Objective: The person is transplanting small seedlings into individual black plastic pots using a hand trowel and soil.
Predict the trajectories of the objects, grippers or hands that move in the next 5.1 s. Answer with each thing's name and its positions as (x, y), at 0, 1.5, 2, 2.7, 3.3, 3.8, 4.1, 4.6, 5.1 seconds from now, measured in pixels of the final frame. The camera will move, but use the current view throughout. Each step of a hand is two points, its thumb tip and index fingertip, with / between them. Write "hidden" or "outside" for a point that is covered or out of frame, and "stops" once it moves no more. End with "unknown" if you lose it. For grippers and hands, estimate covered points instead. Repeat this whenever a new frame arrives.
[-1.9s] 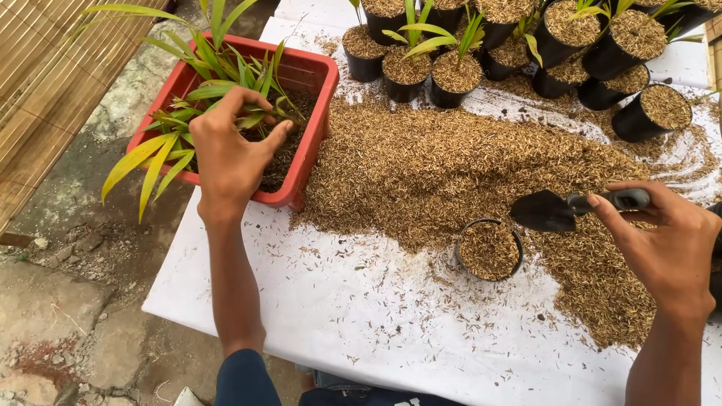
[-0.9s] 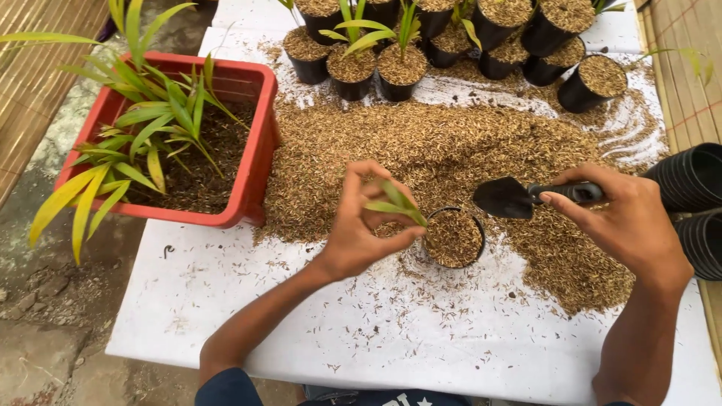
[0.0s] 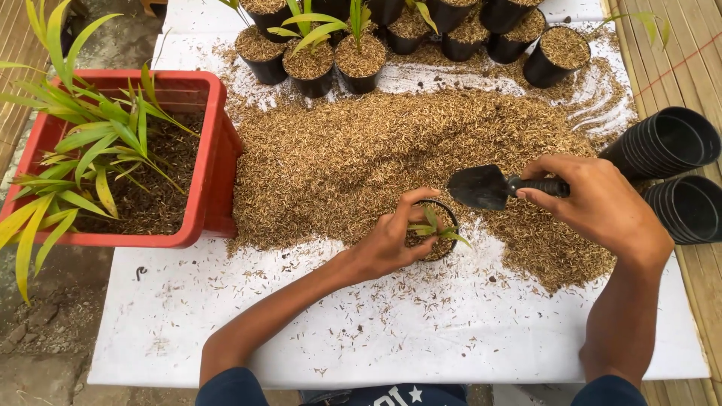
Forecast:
black hand trowel: (504, 187) (527, 192) (507, 185) (495, 185) (465, 182) (486, 180) (507, 182) (505, 180) (492, 185)
small green seedling: (435, 229) (436, 225) (426, 226) (424, 230) (434, 226) (427, 218) (424, 218) stops
left hand: (436, 242)/(440, 194) (432, 234)/(443, 206) (425, 238)/(435, 205) (425, 237)/(435, 219) (424, 236)/(427, 227) (426, 236)/(422, 224) stops
right hand: (522, 200)/(521, 180) (551, 198)/(538, 190) (534, 192)/(522, 190) (523, 192)/(505, 187) (487, 189)/(479, 179) (514, 189)/(496, 177) (534, 190)/(521, 170) (535, 191)/(528, 163) (528, 192)/(500, 172)

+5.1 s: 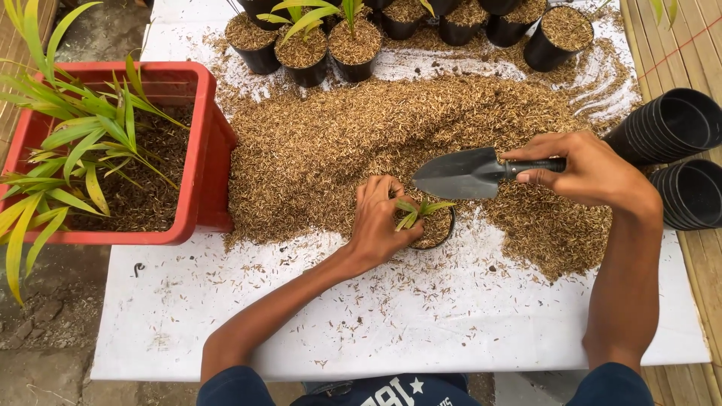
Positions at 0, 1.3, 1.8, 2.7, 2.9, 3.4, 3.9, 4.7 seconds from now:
black hand trowel: (492, 173) (537, 166) (461, 179) (523, 208) (514, 224) (494, 236) (500, 221) (498, 239)
right hand: (529, 179)/(500, 159) (564, 164)/(551, 161) (478, 188)/(470, 176) (555, 218)/(531, 194) (541, 233)/(524, 208) (517, 243)/(503, 234) (526, 233)/(511, 208) (528, 250)/(504, 231)

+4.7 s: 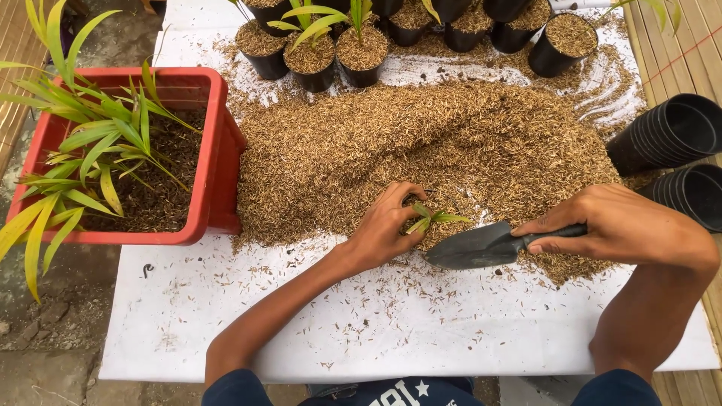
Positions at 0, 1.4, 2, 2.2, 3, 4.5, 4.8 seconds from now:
black hand trowel: (505, 241) (544, 184) (475, 171) (471, 178) (479, 175) (500, 192) (489, 196)
small green seedling: (432, 218) (445, 227) (444, 213) stops
left hand: (423, 235)/(432, 218) (423, 231)/(429, 217) (422, 259)/(436, 201) (419, 257)/(448, 198) (411, 255)/(418, 186) (412, 252)/(425, 187) (413, 250)/(426, 187)
right hand: (536, 252)/(511, 233) (564, 193)/(561, 185) (493, 186)/(487, 172) (484, 193)/(482, 182) (497, 188)/(495, 181) (521, 203)/(526, 200) (511, 206)/(514, 199)

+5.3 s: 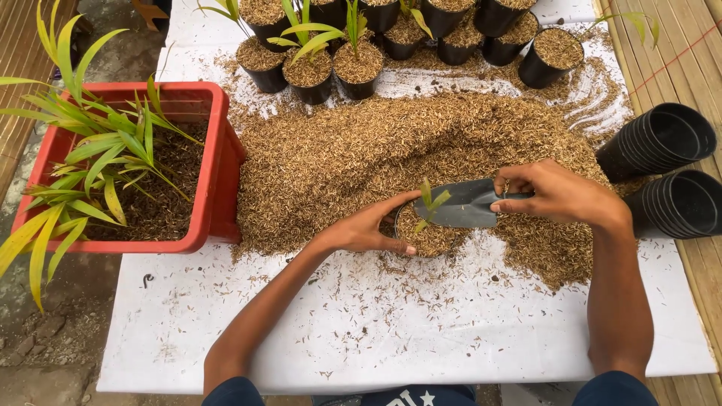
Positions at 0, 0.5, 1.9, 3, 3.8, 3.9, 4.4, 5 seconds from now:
black hand trowel: (479, 203) (480, 201) (486, 198) (535, 184) (503, 176) (504, 182) (506, 194) (497, 183)
left hand: (411, 253)/(423, 191) (411, 255)/(421, 191) (414, 253)/(419, 189) (403, 252)/(413, 196) (403, 224)/(417, 195) (412, 243)/(416, 195) (414, 258)/(425, 195) (397, 239)/(422, 192)
right hand: (500, 213)/(503, 207) (499, 210)/(499, 203) (505, 205)/(506, 205) (548, 193)/(556, 209) (522, 187)/(522, 193) (521, 193)/(524, 196) (526, 205)/(529, 201) (519, 196)/(519, 191)

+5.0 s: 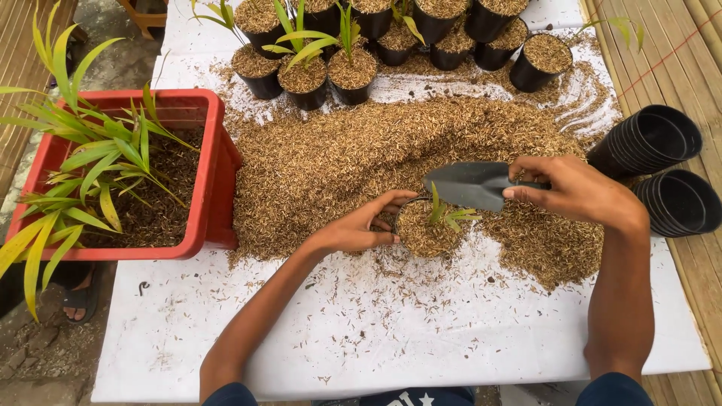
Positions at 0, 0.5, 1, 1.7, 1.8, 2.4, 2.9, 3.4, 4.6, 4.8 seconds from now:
black hand trowel: (491, 185) (494, 205) (492, 215) (490, 222) (489, 219) (489, 212) (517, 187) (467, 178) (479, 192) (471, 187)
left hand: (393, 242)/(417, 195) (387, 234)/(415, 195) (392, 232)/(416, 197) (394, 232)/(420, 219) (394, 231)/(420, 218) (398, 231)/(421, 219) (418, 255)/(421, 220) (412, 259)/(416, 195) (401, 251)/(405, 176) (392, 248)/(403, 178)
right hand: (512, 198)/(512, 193) (515, 210)/(515, 214) (515, 217)/(502, 215) (512, 224)/(495, 225) (511, 221)/(497, 219) (514, 215)/(497, 208) (542, 197)/(531, 191) (484, 190)/(481, 183) (499, 203)/(489, 198) (496, 199)/(488, 193)

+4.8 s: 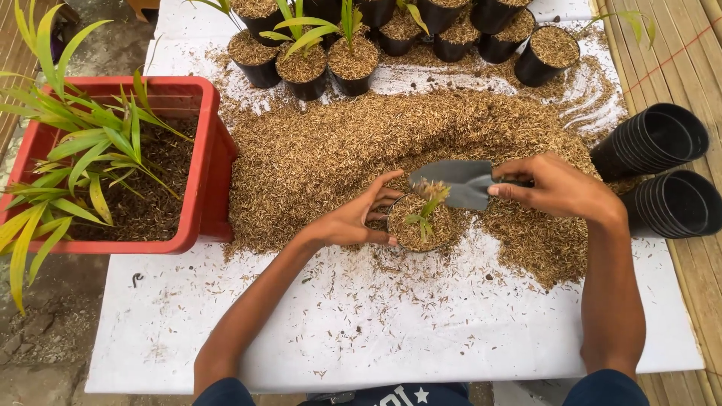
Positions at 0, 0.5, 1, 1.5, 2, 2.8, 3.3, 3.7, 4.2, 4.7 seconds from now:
black hand trowel: (472, 184) (496, 197) (488, 214) (483, 223) (480, 226) (470, 226) stops
left hand: (390, 245)/(402, 173) (380, 237)/(407, 179) (384, 239)/(408, 181) (392, 247)/(412, 190) (400, 262)/(420, 195) (414, 269)/(432, 196) (416, 268)/(428, 195) (418, 266)/(423, 193) (409, 270)/(427, 196) (415, 270)/(428, 199)
right hand: (496, 197)/(489, 190) (518, 202)/(502, 201) (511, 214)/(494, 214) (506, 221)/(488, 221) (501, 224)/(485, 227) (493, 226)/(474, 227) stops

